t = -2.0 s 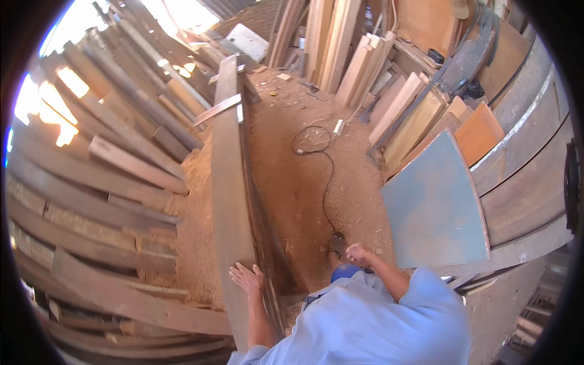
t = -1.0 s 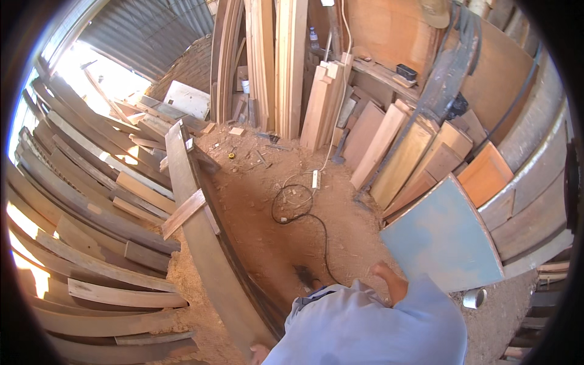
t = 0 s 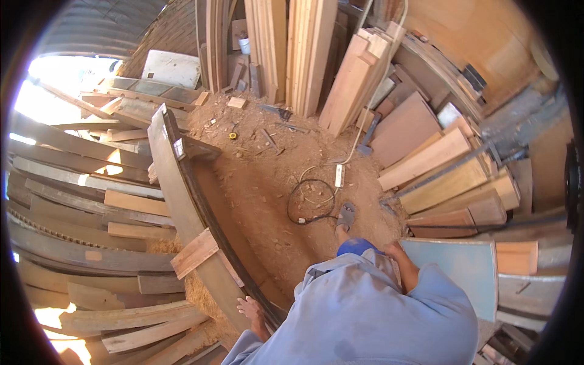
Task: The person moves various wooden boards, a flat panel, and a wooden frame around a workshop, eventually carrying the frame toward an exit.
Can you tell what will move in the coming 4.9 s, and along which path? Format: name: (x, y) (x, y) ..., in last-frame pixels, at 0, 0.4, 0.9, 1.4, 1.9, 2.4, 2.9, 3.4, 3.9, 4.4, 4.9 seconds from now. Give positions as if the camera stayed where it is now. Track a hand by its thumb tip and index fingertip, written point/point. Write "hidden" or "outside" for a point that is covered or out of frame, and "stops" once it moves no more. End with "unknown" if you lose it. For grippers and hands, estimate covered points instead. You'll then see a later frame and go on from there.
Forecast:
hand saw with black handle: (278, 112) (278, 112) (278, 112) (278, 112) (278, 112) (278, 112) (278, 112) (278, 112) (280, 113) (273, 129) (293, 110)
left hand: (248, 297)/(240, 298) (276, 286)/(271, 286) (202, 193)/(188, 193) (194, 183)/(180, 187) (195, 189)/(180, 192) (192, 183)/(179, 190) (217, 163)/(212, 166) (229, 147)/(226, 145) (223, 145)/(221, 144) (225, 145)/(223, 144) (227, 145)/(226, 146)
right hand: (384, 248)/(384, 249) (358, 188)/(358, 190) (354, 179)/(354, 183) (330, 149)/(333, 154) (306, 161)/(307, 166) (301, 153)/(304, 158) (311, 144)/(313, 150) (295, 125)/(298, 124) (287, 120)/(292, 114) (276, 133)/(279, 133) (291, 100)/(289, 100)

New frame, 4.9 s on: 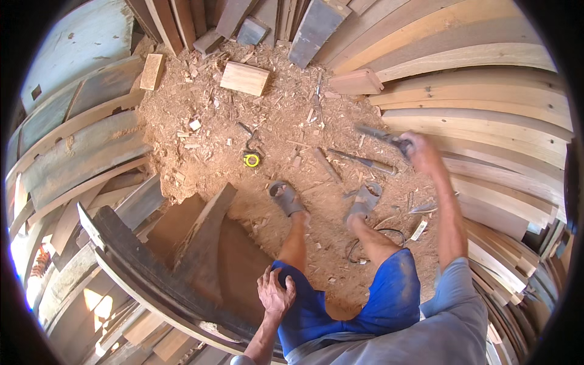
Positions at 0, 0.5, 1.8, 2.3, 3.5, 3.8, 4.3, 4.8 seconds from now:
hand saw with black handle: (391, 140) (415, 108) stops
yellow tape measure with strap: (252, 159) (252, 159) (252, 159) (257, 156) (411, 191) (413, 170) stops
left hand: (287, 279)/(278, 270) (287, 280)/(277, 271) (281, 280)/(272, 272) (278, 284)/(269, 276) (291, 274)/(283, 266) (288, 272)/(280, 263) (287, 287)/(283, 273) (254, 274)/(248, 262)
right hand: (410, 149)/(403, 141) (341, 157)/(345, 152) (284, 158)/(277, 150) (272, 146)/(273, 142) (399, 190)/(401, 192) (396, 209)/(399, 209) (389, 272)/(388, 266) (363, 290)/(361, 290)

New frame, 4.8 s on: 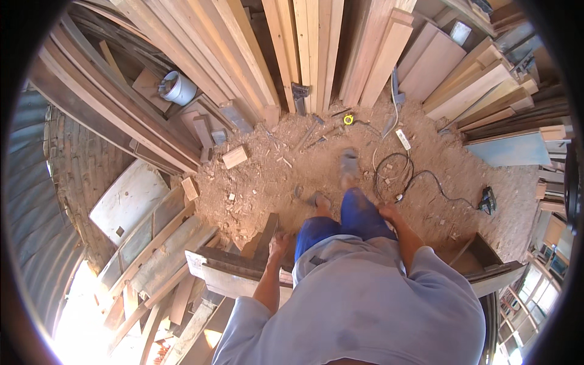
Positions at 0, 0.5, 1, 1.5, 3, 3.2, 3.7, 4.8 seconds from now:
left hand: (287, 234)/(284, 233) (320, 224)/(316, 226) (337, 174)/(333, 176) (295, 195)/(293, 195) (431, 201)/(425, 195) (431, 186)/(425, 184) (447, 160)/(442, 159) (506, 138)/(501, 132)
right hand: (377, 206)/(379, 209) (400, 201)/(400, 201) (412, 215)/(409, 218) (411, 209)/(409, 212) (436, 255)/(435, 256) (438, 253)/(437, 255) (452, 241)/(450, 243) (476, 235)/(476, 235)

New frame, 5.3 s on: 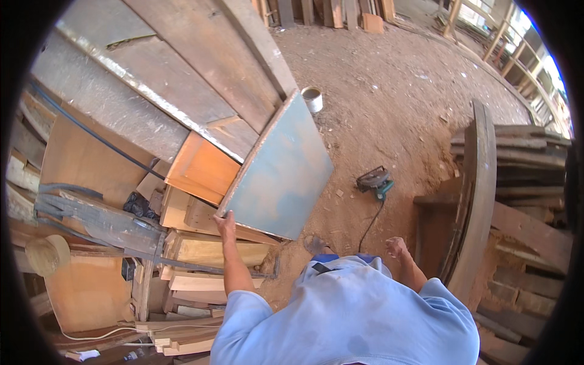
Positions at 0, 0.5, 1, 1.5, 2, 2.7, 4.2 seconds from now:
light blue flat panel: (278, 173) (307, 178) (343, 198) (334, 193) (303, 182) (294, 183) (294, 183)
left hand: (232, 210)/(216, 213) (251, 224)/(253, 227) (306, 260)/(306, 256) (291, 256)/(294, 251) (248, 232)/(252, 233) (332, 290)/(334, 290) (296, 337)/(301, 332)
right hand: (388, 244)/(388, 247) (360, 182)/(361, 182) (369, 144)/(376, 144) (357, 138)/(360, 145) (308, 118)/(319, 123) (301, 171)/(306, 174) (243, 307)/(247, 303)

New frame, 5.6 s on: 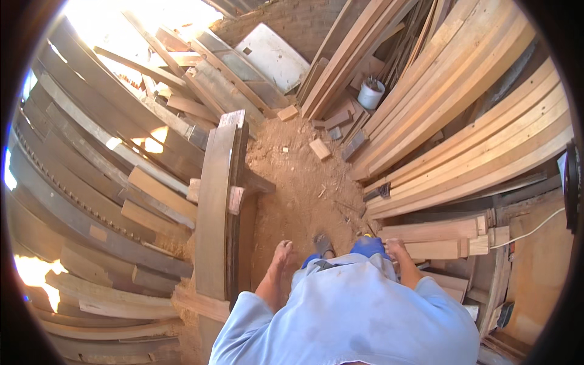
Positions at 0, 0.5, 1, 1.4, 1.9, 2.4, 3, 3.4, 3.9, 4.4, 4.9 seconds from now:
white plastic bucket: (370, 94) (370, 94) (370, 94) (370, 94) (370, 94) (370, 94) (372, 95) (371, 101) (355, 95) (329, 83) (315, 75)
wooden mallet: hidden hidden hidden hidden hidden hidden (369, 100) (369, 100) (369, 100) (320, 120) (296, 104)
left hand: (291, 244)/(291, 244) (294, 238)/(294, 242) (290, 145)/(289, 149) (300, 113)/(297, 115) (351, 42)/(348, 29) (371, 39)/(360, 24) (371, 40)/(358, 24) (371, 39)/(360, 25) (343, 61)/(345, 50) (321, 64)/(326, 58) (318, 43)/(319, 47)
right hand: (385, 244)/(386, 248) (373, 211)/(375, 215) (359, 137)/(360, 139) (362, 134)/(361, 137) (348, 121)/(346, 124) (370, 101)/(368, 105) (372, 101)/(372, 104) (369, 108)/(368, 109) (352, 105)/(350, 107) (327, 95)/(325, 97) (315, 86)/(315, 89)

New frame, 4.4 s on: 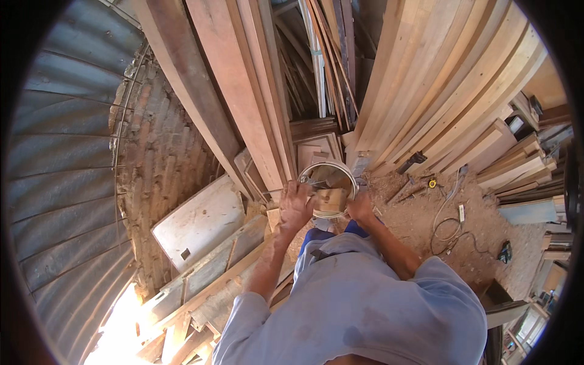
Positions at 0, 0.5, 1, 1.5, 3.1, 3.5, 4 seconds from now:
white plastic bucket: (328, 189) (315, 206) (310, 214) (329, 206) (335, 210) (339, 211) (340, 216)
wooden mallet: (330, 201) (306, 225) (281, 242) (251, 260) (324, 203) (335, 213) (335, 220)
brown wooden block: (336, 182) (336, 182) (324, 205) (270, 215) (345, 213) hidden hidden
left hand: (314, 197)/(308, 186) (278, 189)/(283, 189) (321, 212)/(312, 201) (257, 237)/(252, 225) (302, 208)/(303, 196) (318, 236)/(321, 230) (285, 190)/(277, 176)
right hand: (349, 200)/(348, 203) (338, 215)/(337, 215) (333, 222)/(336, 223) (352, 215)/(352, 215) (355, 223)/(360, 217) (356, 225)/(358, 220) (357, 227)/(354, 226)

